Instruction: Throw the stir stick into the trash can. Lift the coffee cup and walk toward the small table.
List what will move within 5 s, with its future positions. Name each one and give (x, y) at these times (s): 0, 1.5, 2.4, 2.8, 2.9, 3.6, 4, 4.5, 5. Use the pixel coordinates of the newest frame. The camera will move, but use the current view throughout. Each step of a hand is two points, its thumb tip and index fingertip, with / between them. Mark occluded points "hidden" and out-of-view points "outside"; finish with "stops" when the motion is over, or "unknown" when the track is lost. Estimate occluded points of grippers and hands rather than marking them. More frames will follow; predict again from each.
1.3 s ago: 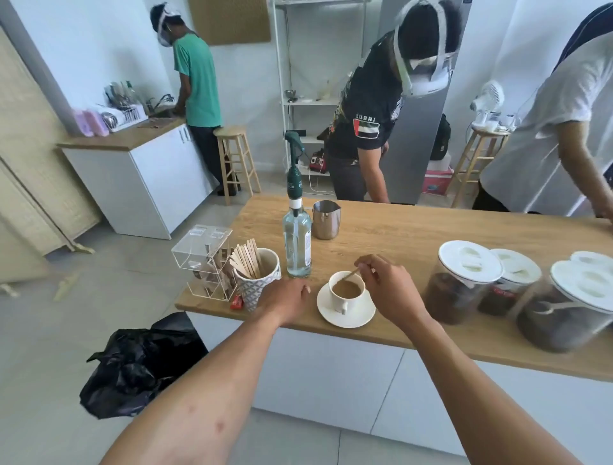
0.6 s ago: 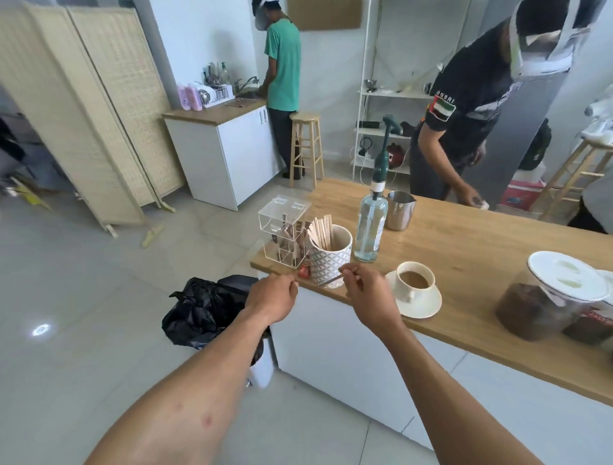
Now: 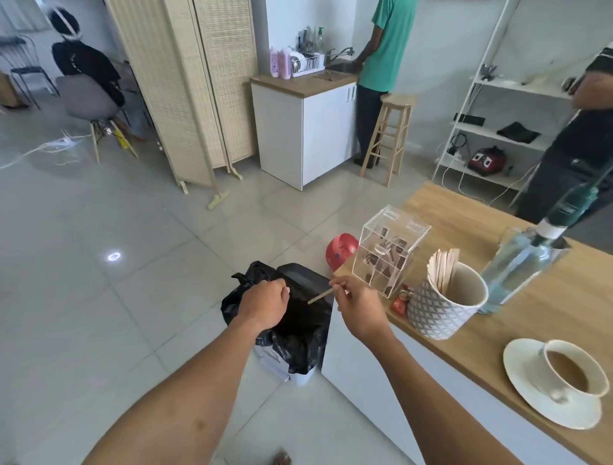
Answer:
left hand: (285, 284)/(281, 291) (258, 261)/(257, 269) (313, 275)/(302, 289) (382, 324)/(369, 340) (404, 336)/(390, 352) (521, 374)/(502, 353) (525, 349)/(506, 327) (526, 318)/(508, 321) (551, 320)/(513, 341)
right hand: (337, 286)/(332, 286) (298, 252)/(296, 260) (339, 281)/(348, 304) (432, 345)/(437, 371) (465, 361)/(467, 390) outside/(611, 445) outside outside/(605, 392) outside/(584, 386)

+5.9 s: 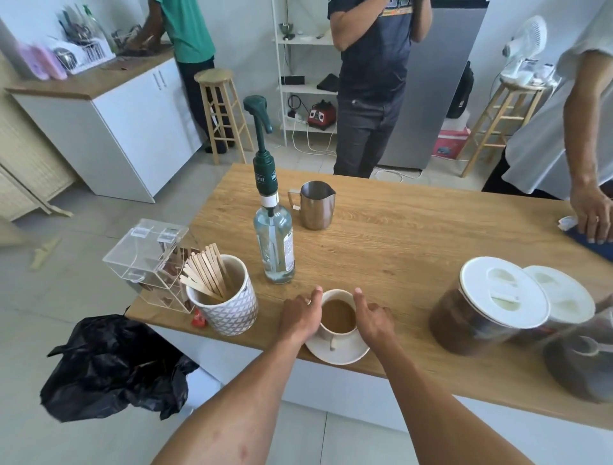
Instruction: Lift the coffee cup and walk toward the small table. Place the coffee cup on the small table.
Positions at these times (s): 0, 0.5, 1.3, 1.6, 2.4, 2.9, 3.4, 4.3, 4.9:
white coffee cup: (337, 316) (358, 332) outside outside hidden hidden hidden hidden hidden
white saucer: (337, 336) (356, 352) outside outside outside hidden hidden hidden hidden
left hand: (317, 286)/(316, 310) (341, 299)/(334, 320) (444, 421)/(418, 425) outside unknown
right hand: (357, 285)/(357, 312) (384, 304)/(383, 328) outside outside unknown

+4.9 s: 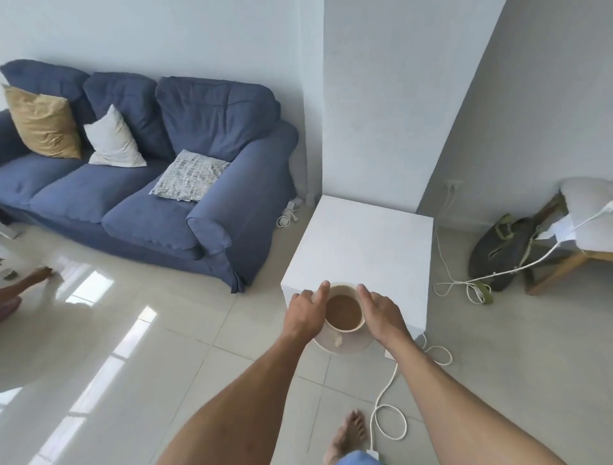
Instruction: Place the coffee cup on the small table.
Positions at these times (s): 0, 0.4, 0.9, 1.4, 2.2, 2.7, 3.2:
white coffee cup: (343, 312) (373, 260) (382, 237) (380, 216) (370, 223) (365, 236) (364, 238)
white saucer: (343, 325) (372, 270) (381, 244) (380, 217) (371, 222) (365, 235) (364, 236)
left hand: (326, 280)/(323, 304) (360, 231)/(353, 256) (371, 209)/(362, 232) (370, 196)/(366, 213) (363, 210)/(362, 220) (358, 224)/(356, 233) (358, 224)/(354, 236)
right hand: (361, 281)/(361, 302) (391, 236)/(387, 263) (399, 215)/(397, 241) (395, 200)/(392, 217) (383, 212)/(389, 219) (377, 227)/(382, 232) (375, 231)/(376, 236)

